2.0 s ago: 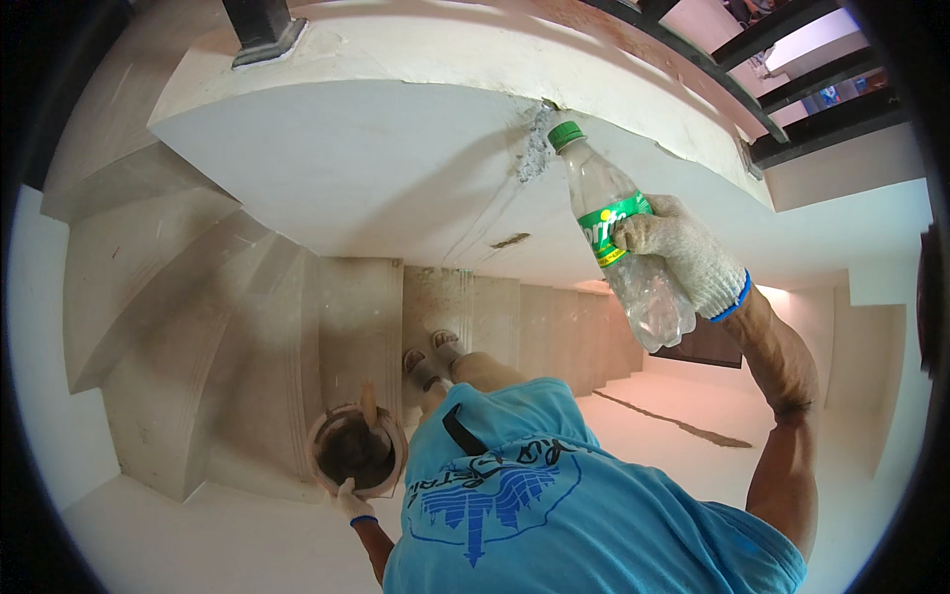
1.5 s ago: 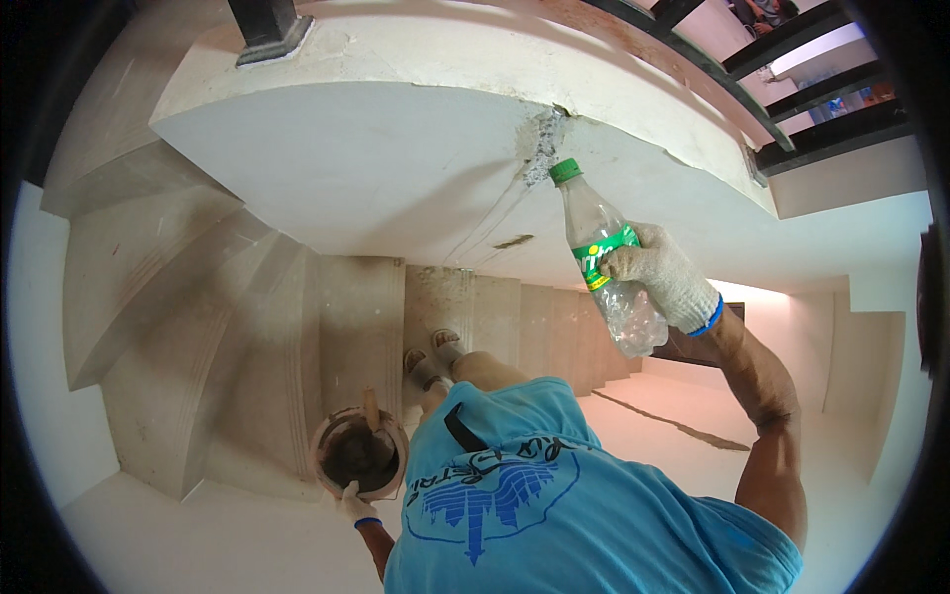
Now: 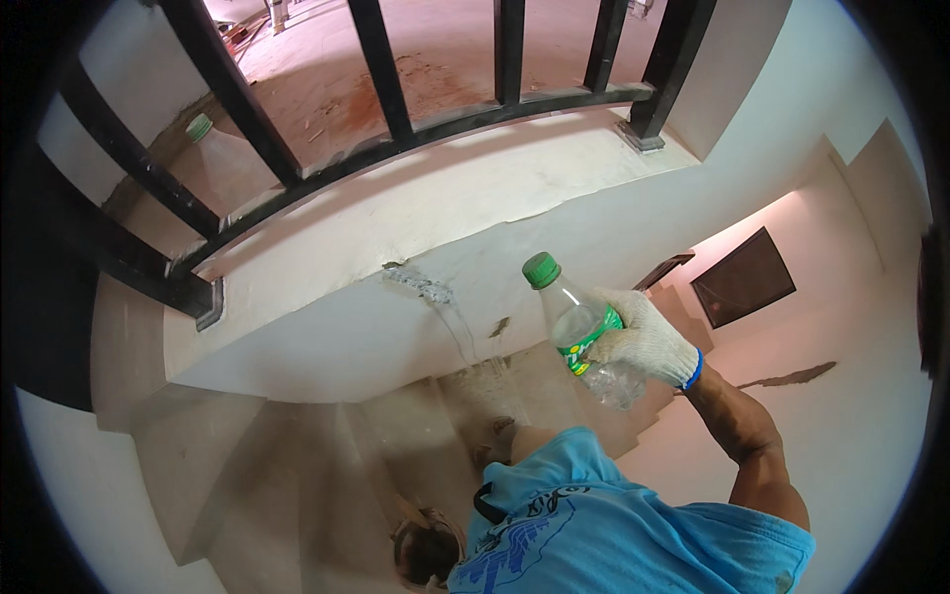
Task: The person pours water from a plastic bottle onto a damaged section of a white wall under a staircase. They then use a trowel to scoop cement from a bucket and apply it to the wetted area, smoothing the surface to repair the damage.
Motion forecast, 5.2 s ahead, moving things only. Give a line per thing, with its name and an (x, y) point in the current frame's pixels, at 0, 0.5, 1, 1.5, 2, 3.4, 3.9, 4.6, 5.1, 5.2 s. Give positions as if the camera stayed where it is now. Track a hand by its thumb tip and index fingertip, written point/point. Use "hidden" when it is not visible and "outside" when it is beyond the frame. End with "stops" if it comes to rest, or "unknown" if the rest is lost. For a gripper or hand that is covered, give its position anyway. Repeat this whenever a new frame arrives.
clear plastic Sprite bottle with green label: (586, 334) (608, 312) (613, 289) (616, 255) (577, 194) (191, 271) (193, 261) (193, 257) (190, 252) (204, 242)
orange bucket of cement: (430, 548) (429, 555) (434, 550) (451, 555) (454, 561) (450, 556) (444, 552) (438, 548) (428, 547) (427, 537)
metal trowel with wooden handle: (420, 521) (416, 522) (419, 520) (433, 527) (438, 532) (436, 527) (428, 520) (425, 517) (418, 515) (421, 509)
left hand: (423, 551)/(416, 549) (419, 555)/(414, 553) (439, 568)/(434, 568) (452, 568)/(449, 568) (454, 576)/(452, 576) (454, 574)/(449, 573) (446, 568)/(443, 566) (442, 567)/(440, 565) (435, 574)/(434, 570) (432, 566)/(430, 562)
right hand: (585, 359)/(574, 321) (606, 335)/(593, 281) (607, 317)/(589, 258) (586, 284)/(582, 226) (517, 230)/(517, 158) (186, 313)/(179, 252) (208, 299)/(203, 247) (214, 299)/(221, 251) (212, 307)/(227, 266) (223, 298)/(239, 258)

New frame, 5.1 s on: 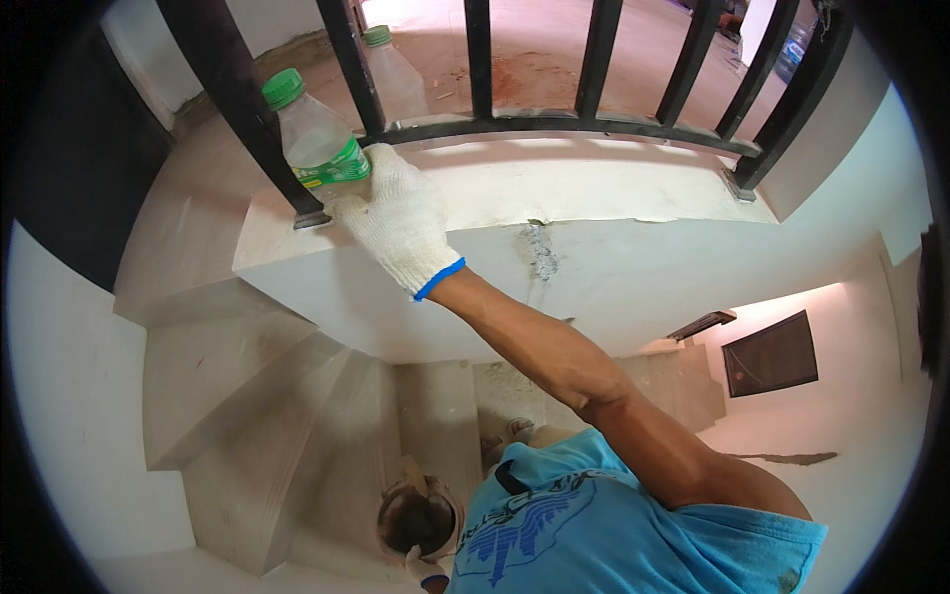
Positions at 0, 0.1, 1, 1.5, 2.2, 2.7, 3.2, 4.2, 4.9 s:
clear plastic Sprite bottle with green label: (321, 148) (339, 145) (390, 203) (390, 203) (390, 203) (390, 203) (363, 139) (480, 395) (478, 407)
orange bucket of cement: (419, 520) (422, 510) (411, 492) (414, 457) (412, 450) (407, 447) (410, 447) (400, 456) (402, 456)
metal trowel with wooden handle: (420, 486) (425, 481) (425, 460) (437, 438) (444, 431) (436, 428) (438, 431) (421, 449) (426, 440)
left hand: (416, 548)/(416, 544) (416, 539)/(415, 535) (403, 518)/(378, 509) (394, 486)/(378, 475) (389, 479)/(376, 464) (382, 480)/(370, 465) (388, 481)/(375, 465) (383, 485)/(365, 471) (384, 486)/(364, 469)
right hand: (336, 204)/(365, 172) (351, 200)/(381, 169) (426, 273)/(434, 214) (462, 408)/(433, 388) (482, 413)/(469, 405) (403, 248)/(417, 173) (351, 202)/(369, 165) (499, 399)/(471, 385) (500, 397)/(492, 389)

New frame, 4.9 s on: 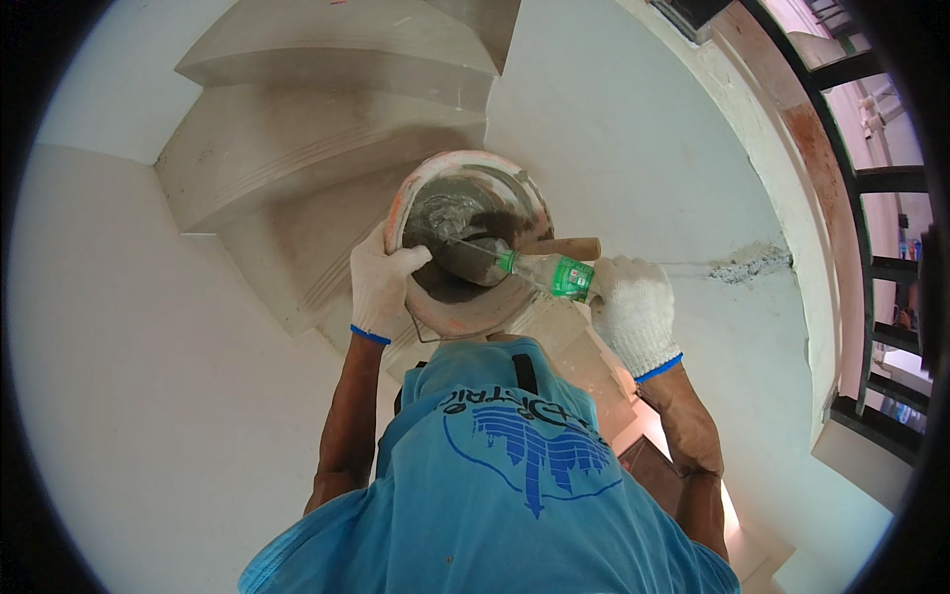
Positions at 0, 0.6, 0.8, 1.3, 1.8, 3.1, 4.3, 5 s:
clear plastic Sprite bottle with green label: (558, 275) (567, 286) (567, 286) (615, 288) (810, 146) (772, 46) (745, 89) (745, 89)
left hand: (425, 251)/(416, 216) (422, 249)/(413, 220) (420, 249)/(413, 219) (413, 253)/(405, 223) (408, 252)/(402, 221) (404, 261)/(397, 226) (430, 250)/(419, 215) (429, 244)/(421, 211)
right hand: (600, 294)/(604, 283) (608, 307)/(611, 295) (605, 308)/(607, 294) (602, 321)/(609, 273) (761, 144)/(797, 124) (741, 61)/(802, 68) (541, 268)/(536, 252) (558, 275)/(557, 262)

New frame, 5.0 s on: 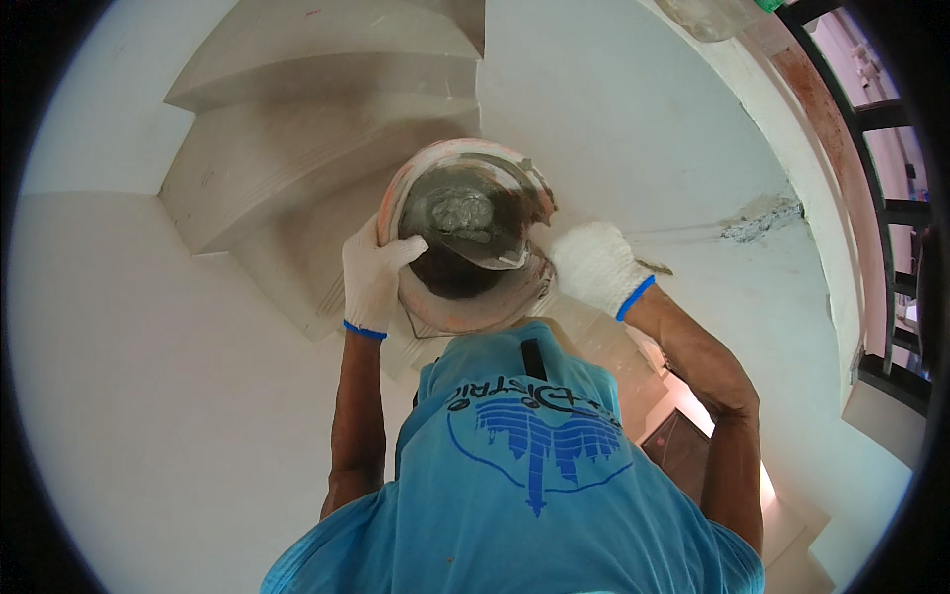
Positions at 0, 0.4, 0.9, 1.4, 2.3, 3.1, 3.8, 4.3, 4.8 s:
orange bucket of cement: (466, 235) (467, 247) (471, 248) (482, 259) (490, 253) (491, 246) (493, 249) stops
metal trowel with wooden handle: (509, 245) (504, 243) (493, 254) (509, 265) (506, 259) (515, 259) (516, 264) (522, 268) (525, 271)
left hand: (418, 245)/(409, 213) (430, 229)/(423, 199) (434, 219)/(433, 192) (451, 225)/(450, 204) (460, 223)/(456, 203) (456, 217)/(454, 195) (461, 220)/(455, 201) stops
right hand: (556, 258)/(554, 245) (567, 252)/(560, 240) (542, 253)/(540, 240) (560, 263)/(557, 257) (553, 260)/(550, 254) (559, 269)/(557, 256) (559, 277)/(558, 266) (563, 279)/(561, 270) (566, 270)/(564, 264)

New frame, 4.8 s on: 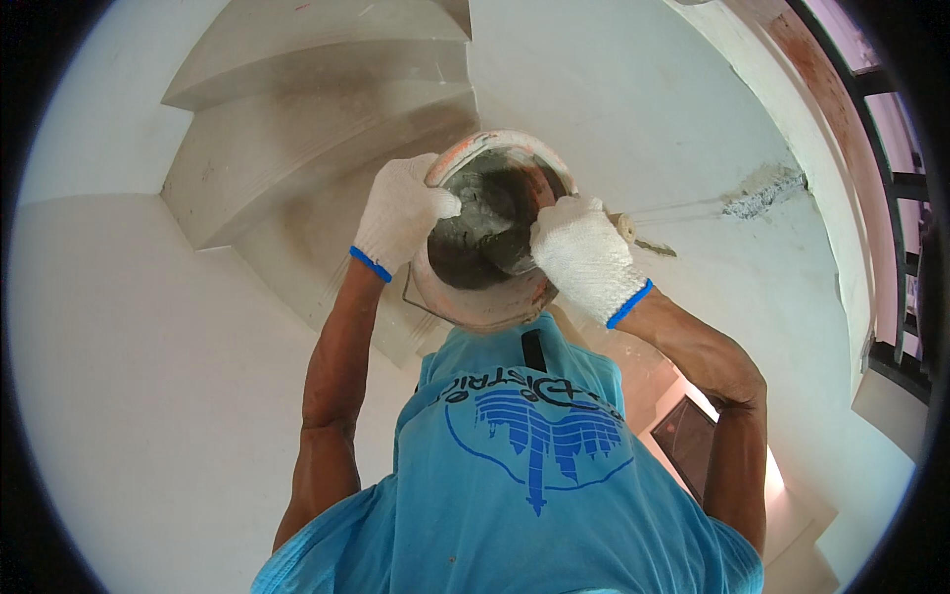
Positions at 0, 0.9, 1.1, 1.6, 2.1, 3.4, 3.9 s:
metal trowel with wooden handle: (520, 251) (523, 256) (529, 242) (538, 248) (541, 256) (499, 223) (497, 222)
left hand: (456, 202)/(449, 185) (449, 204)/(444, 188) (443, 201)/(439, 182) (432, 201)/(430, 176) (435, 200)/(435, 175) (440, 207)/(436, 190) (438, 205)/(441, 181)
right hand: (561, 249)/(559, 243) (567, 252)/(562, 243) (588, 247)/(571, 230) (594, 285)/(585, 275) (585, 293)/(579, 290) (553, 249)/(544, 217) (552, 251)/(527, 204)

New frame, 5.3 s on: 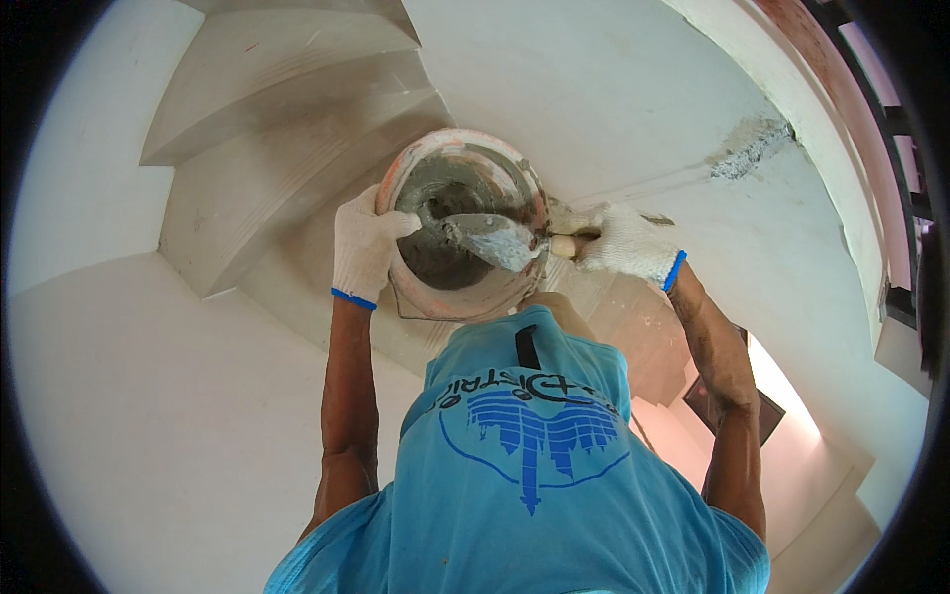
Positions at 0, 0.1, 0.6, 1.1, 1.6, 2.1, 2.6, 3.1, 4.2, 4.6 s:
orange bucket of cement: (460, 223) (462, 222) (469, 212) (461, 206) (443, 203) (438, 202) (435, 200) (432, 204) (334, 71) (340, 53)
metal trowel with wooden handle: (506, 242) (511, 245) (525, 261) (586, 244) (657, 251) (662, 270) (629, 268) (642, 288) (655, 299) (652, 295)
left hand: (413, 218)/(411, 194) (411, 220)/(410, 196) (411, 213)/(409, 185) (408, 207)/(403, 183) (398, 205)/(395, 183) (395, 204)/(393, 184) (392, 204)/(391, 184) (392, 208)/(389, 188) (294, 106)/(287, 88) (303, 80)/(291, 64)
right hand: (579, 256)/(562, 235) (591, 268)/(572, 244) (572, 311)/(560, 285) (591, 304)/(585, 286) (622, 301)/(619, 280) (620, 295)/(627, 282) (586, 285)/(597, 274) (602, 302)/(612, 291) (624, 320)/(630, 308) (620, 317)/(625, 304)

